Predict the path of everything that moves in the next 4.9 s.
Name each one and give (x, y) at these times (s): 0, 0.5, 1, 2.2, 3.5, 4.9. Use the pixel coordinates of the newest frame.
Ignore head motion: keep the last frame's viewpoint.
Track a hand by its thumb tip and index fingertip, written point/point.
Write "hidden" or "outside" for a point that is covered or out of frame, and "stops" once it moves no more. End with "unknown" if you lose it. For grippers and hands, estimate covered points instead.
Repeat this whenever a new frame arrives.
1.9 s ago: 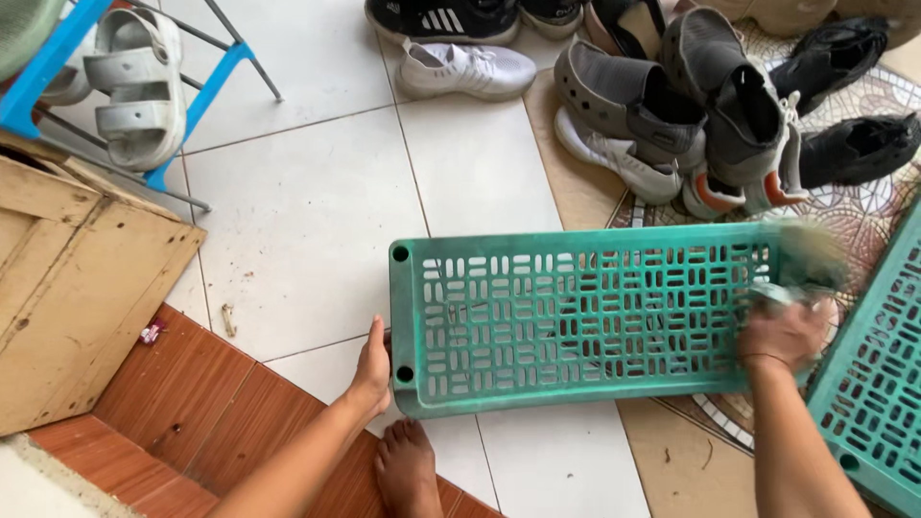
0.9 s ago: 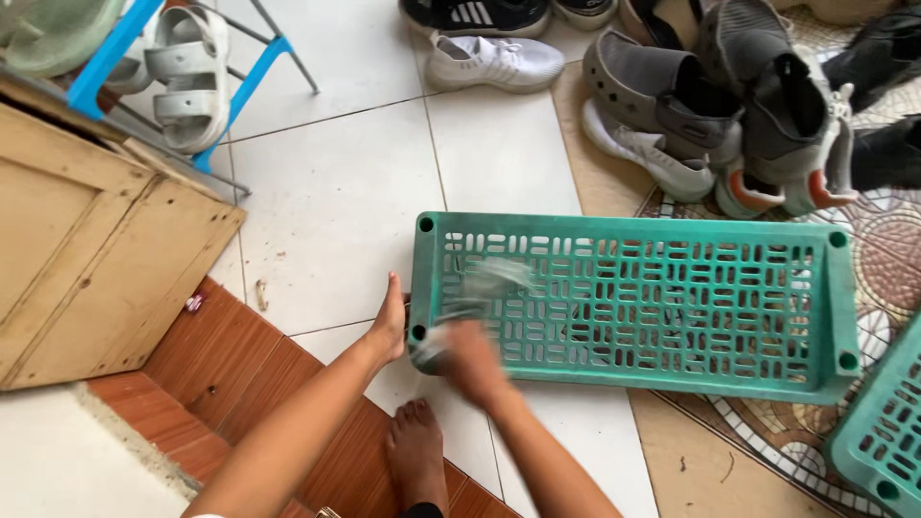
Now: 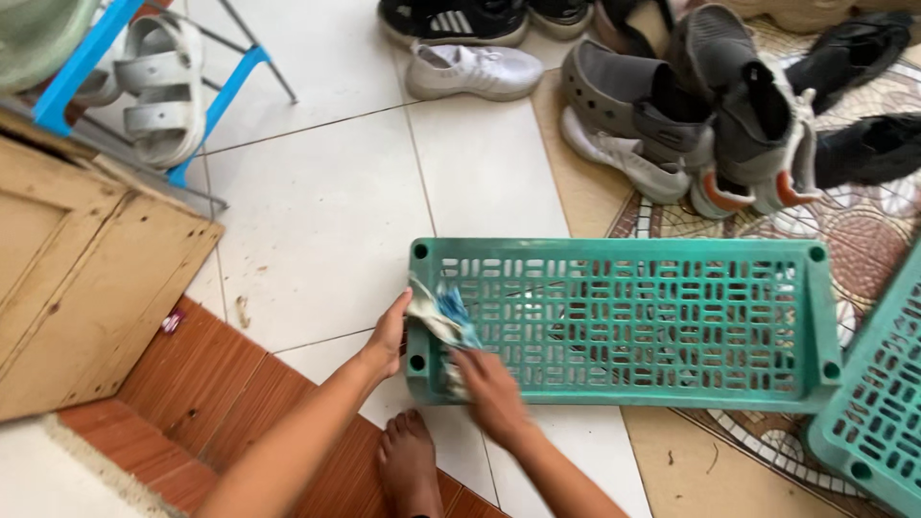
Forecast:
green plastic rack shelf: (619, 322) (618, 331) (676, 329) (693, 295) (681, 292) (682, 287)
white and blue cleaning rag: (446, 324) (571, 322) outside (605, 366) (713, 339) (837, 271)
left hand: (405, 290)/(434, 307) (520, 409)/(541, 356) (550, 378)/(593, 350) (588, 258)/(577, 256) (598, 250)/(574, 252) (596, 299)/(565, 267)
right hand: (489, 393)/(469, 360) (597, 376)/(588, 349) outside (652, 368)/(645, 353) (660, 341)/(667, 326) (772, 308)/(791, 296)

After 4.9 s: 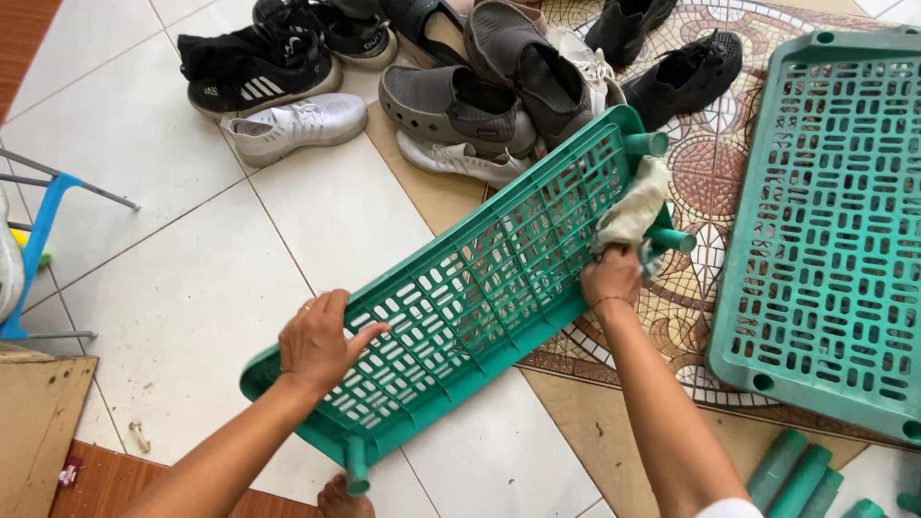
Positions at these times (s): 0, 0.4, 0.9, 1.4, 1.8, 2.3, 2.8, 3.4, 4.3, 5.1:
green plastic rack shelf: (468, 288) (460, 295) (465, 289) (480, 267) (463, 284) (465, 264) (468, 273) (471, 277) (452, 283) (483, 282)
white and blue cleaning rag: (633, 216) (671, 174) (648, 241) (568, 301) (536, 319) (318, 395) (235, 382) (333, 379) (335, 384) (347, 401)
left hand: (388, 329)/(347, 309) (386, 329)/(346, 309) (383, 328)/(341, 311) (360, 284)/(343, 297) (364, 290)/(347, 302) (349, 273)/(359, 299) (372, 284)/(375, 278) (331, 336)/(352, 323) (329, 347)/(352, 327) (318, 353)/(339, 341)
right hand: (597, 266)/(608, 250) (665, 205)/(701, 186) (660, 230)/(670, 221) (505, 341)/(512, 335) (545, 327)/(551, 313) (334, 416)/(316, 398) (260, 413)/(255, 386) (352, 370)/(347, 350) (327, 405)/(325, 393) (359, 384)/(352, 402)

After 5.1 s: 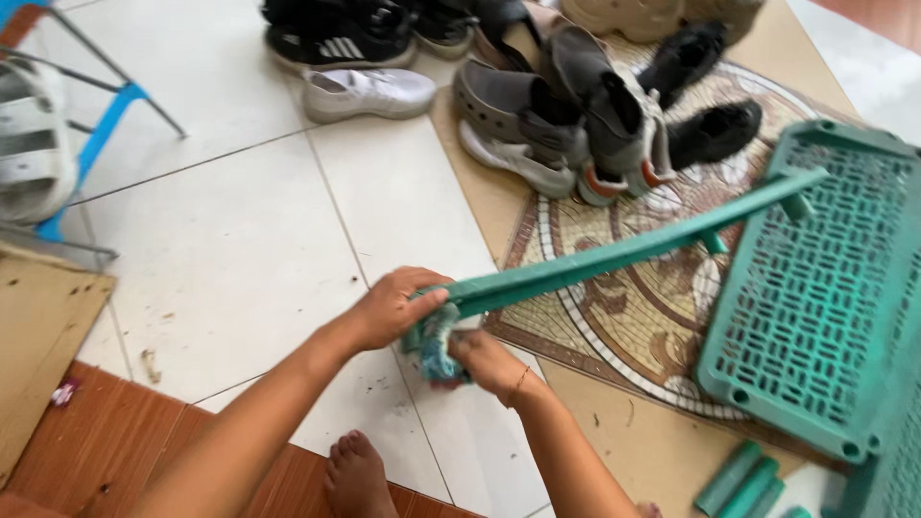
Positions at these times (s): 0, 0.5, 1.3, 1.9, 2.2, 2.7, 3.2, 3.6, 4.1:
green plastic rack shelf: (612, 259) (620, 255) (569, 253) (568, 250) (575, 254) (614, 259) (597, 248) (568, 238) (574, 233)
white and blue cleaning rag: (439, 350) (591, 269) (559, 324) stops
short green plastic leg cap: hidden hidden hidden (344, 353) (404, 392) (648, 421) (617, 419) stops
left hand: (443, 298)/(449, 292) (450, 291)/(454, 286) (448, 299)/(423, 293) (447, 294)/(424, 291) (447, 286)/(424, 287) (453, 293)/(427, 295) (447, 280)/(415, 284) (376, 298)/(379, 254) (413, 344)/(411, 330)
right hand: (445, 337)/(431, 354) (630, 258)/(628, 258) (415, 308)/(410, 324) (411, 333)/(401, 347) (436, 402)/(434, 392) (638, 418)/(658, 414) (464, 365)/(463, 363) (413, 365)/(417, 371) (413, 383)/(429, 394)

